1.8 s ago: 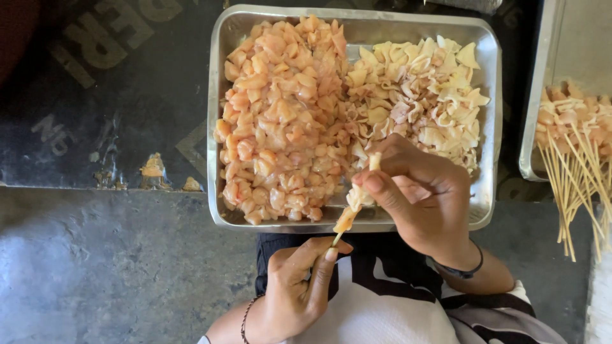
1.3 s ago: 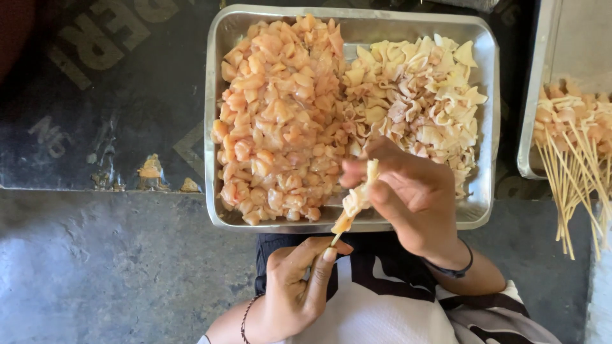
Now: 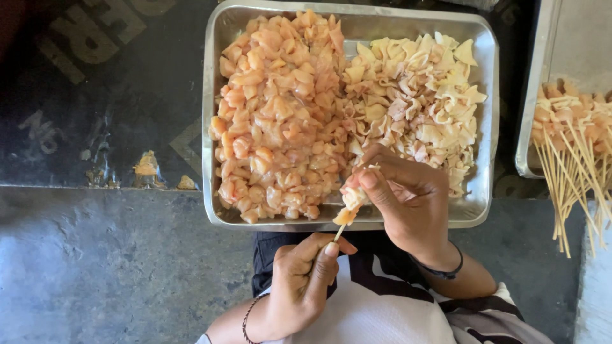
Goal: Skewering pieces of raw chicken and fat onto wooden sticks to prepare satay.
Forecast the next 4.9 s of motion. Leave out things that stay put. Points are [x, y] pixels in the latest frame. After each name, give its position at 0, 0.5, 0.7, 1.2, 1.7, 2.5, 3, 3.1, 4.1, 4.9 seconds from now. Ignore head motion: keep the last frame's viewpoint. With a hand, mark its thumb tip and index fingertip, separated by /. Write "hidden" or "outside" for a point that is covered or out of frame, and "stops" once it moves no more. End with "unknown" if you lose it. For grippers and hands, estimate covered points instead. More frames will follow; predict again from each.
wooden skewer with chicken and fat: [349, 208] [339, 195] [341, 193] [340, 193] [338, 191] [340, 197] [343, 201] [344, 201] [345, 201] [343, 195]
left hand: [333, 243]/[348, 251] [324, 235]/[341, 246] [328, 234]/[344, 245] [327, 233]/[345, 245] [324, 234]/[345, 243] [327, 235]/[345, 250] [329, 235]/[347, 251] [328, 234]/[347, 251] [330, 236]/[349, 251] [336, 227]/[346, 227]
right hand: [362, 180]/[350, 185] [354, 195]/[335, 186] [353, 193]/[337, 187] [350, 194]/[335, 189] [341, 198]/[329, 195] [348, 183]/[331, 180] [365, 167]/[348, 164] [363, 166]/[348, 165] [365, 168]/[350, 168] [362, 187]/[345, 164]

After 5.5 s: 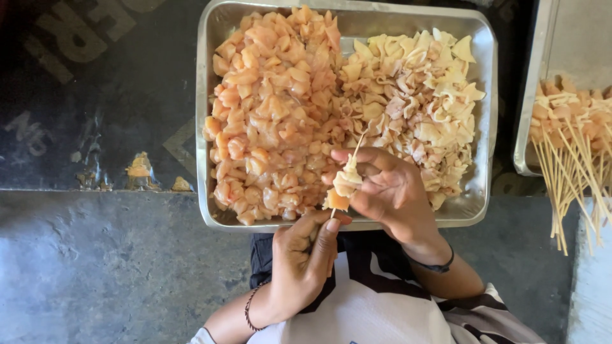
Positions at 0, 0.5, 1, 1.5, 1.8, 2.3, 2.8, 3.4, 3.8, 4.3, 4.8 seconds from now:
wooden skewer with chicken and fat: [343, 188] [348, 191] [321, 185] [269, 180] [276, 180] [295, 183] [305, 181] [310, 182] stops
piece of raw chicken: hidden hidden hidden hidden hidden [339, 158] [349, 169] [362, 159] [370, 153] [368, 149] [350, 157]
left hand: [335, 221]/[346, 225] [338, 223]/[349, 226] [313, 220]/[327, 221] [272, 218]/[288, 216] [277, 217]/[292, 215] [288, 221]/[300, 220] [296, 219]/[309, 221] stops
right hand: [353, 193]/[347, 161] [354, 194]/[341, 178] [350, 180]/[333, 147] [323, 175]/[319, 163] [332, 169]/[325, 155] [359, 165]/[352, 160] [358, 170]/[352, 158] [358, 171]/[358, 145] [377, 164]/[358, 157] [416, 132]/[338, 133] [345, 171]/[344, 155]

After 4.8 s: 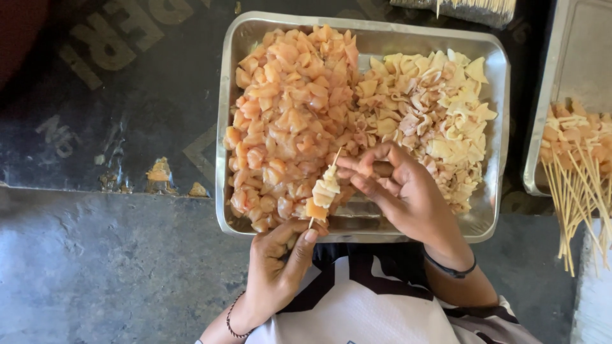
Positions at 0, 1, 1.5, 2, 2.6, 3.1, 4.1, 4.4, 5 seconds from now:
wooden skewer with chicken and fat: [324, 194] [330, 199] [335, 206] [350, 215] [356, 219] [355, 217] [353, 220] [349, 220] [355, 220]
piece of raw chicken: [364, 169] [366, 198] [388, 180] [396, 160] [387, 179] [387, 177] [381, 182] [370, 187] [376, 187]
left hand: [313, 231]/[322, 235] [317, 235]/[325, 238] [320, 241]/[327, 245] [332, 250]/[336, 252] [335, 253]/[341, 255] [335, 250]/[341, 251] [332, 254]/[338, 254] [329, 252]/[337, 254] [335, 253]/[342, 255]
right hand: [359, 182]/[358, 167] [371, 211]/[363, 194] [388, 195]/[378, 177] [403, 171]/[391, 161] [402, 186]/[384, 172] [399, 189]/[379, 169] [394, 189]/[381, 170] [384, 192]/[373, 180] [379, 198]/[372, 192]

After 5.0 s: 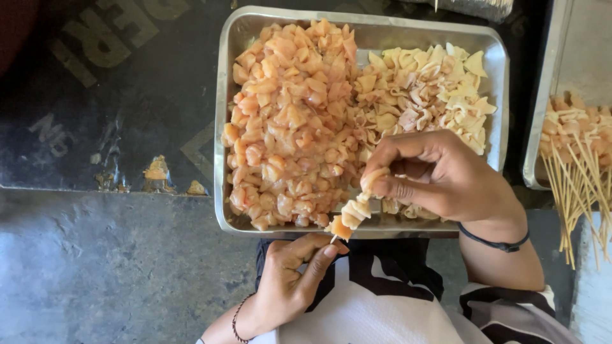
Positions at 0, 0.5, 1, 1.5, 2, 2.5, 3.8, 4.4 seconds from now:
piece of raw chicken: [374, 180] [379, 158] [377, 151] [394, 167] [390, 174] [389, 183] [373, 182] [373, 184]
right hand: [377, 191]/[370, 185] [385, 167]/[371, 151] [410, 153]/[382, 148] [419, 157]/[394, 164] [406, 175]/[389, 166] [403, 186]/[385, 182] [390, 184]/[370, 167] [393, 189]/[368, 166]

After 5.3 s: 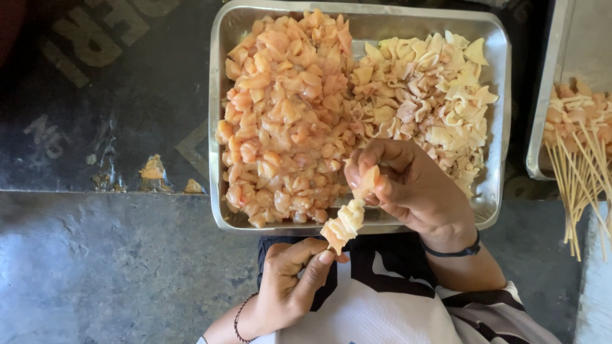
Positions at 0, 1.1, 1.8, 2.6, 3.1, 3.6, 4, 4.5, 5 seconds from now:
wooden skewer with chicken and fat: [349, 217] [343, 205] [344, 195] [343, 189] [350, 193] [344, 185] [346, 183] [347, 180] [349, 185]
piece of raw chicken: [366, 183] [356, 177] [360, 168] [362, 161] [367, 166] [363, 154] [364, 153] [362, 156] [360, 164]
left hand: [328, 250]/[341, 258] [326, 242]/[338, 250] [328, 235]/[332, 229] [327, 227]/[324, 210] [332, 229]/[329, 214] [328, 224]/[325, 206] [330, 221]/[326, 205] [331, 221]/[330, 205] [334, 226]/[330, 207]
right hand: [384, 185]/[364, 176] [399, 168]/[347, 149] [363, 180]/[352, 170] [363, 172]/[354, 162] [368, 162]/[366, 161] [357, 172]/[355, 164] [358, 170]/[355, 165] [383, 158]/[366, 139] [365, 156]/[353, 161]

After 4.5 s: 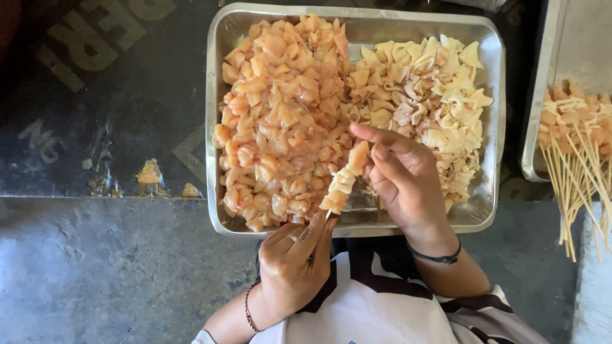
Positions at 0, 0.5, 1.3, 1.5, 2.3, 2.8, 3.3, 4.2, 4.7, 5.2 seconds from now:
wooden skewer with chicken and fat: [343, 182] [346, 186] [347, 185] [348, 186] [353, 192] [349, 192] [346, 186] [348, 178] [342, 174] [336, 168]
piece of raw chicken: [358, 158] [356, 165] [361, 161] [363, 160] [367, 169] [361, 172] [363, 155] [362, 153] [353, 148] [344, 141]
right hand: [379, 159]/[362, 141] [361, 158]/[349, 162] [378, 165]/[359, 142] [378, 158]/[369, 151] [375, 154]/[364, 148] [369, 154]/[359, 157] [354, 167]/[344, 164] [351, 181]/[342, 172] [336, 195]/[327, 185] [328, 206]/[319, 180]

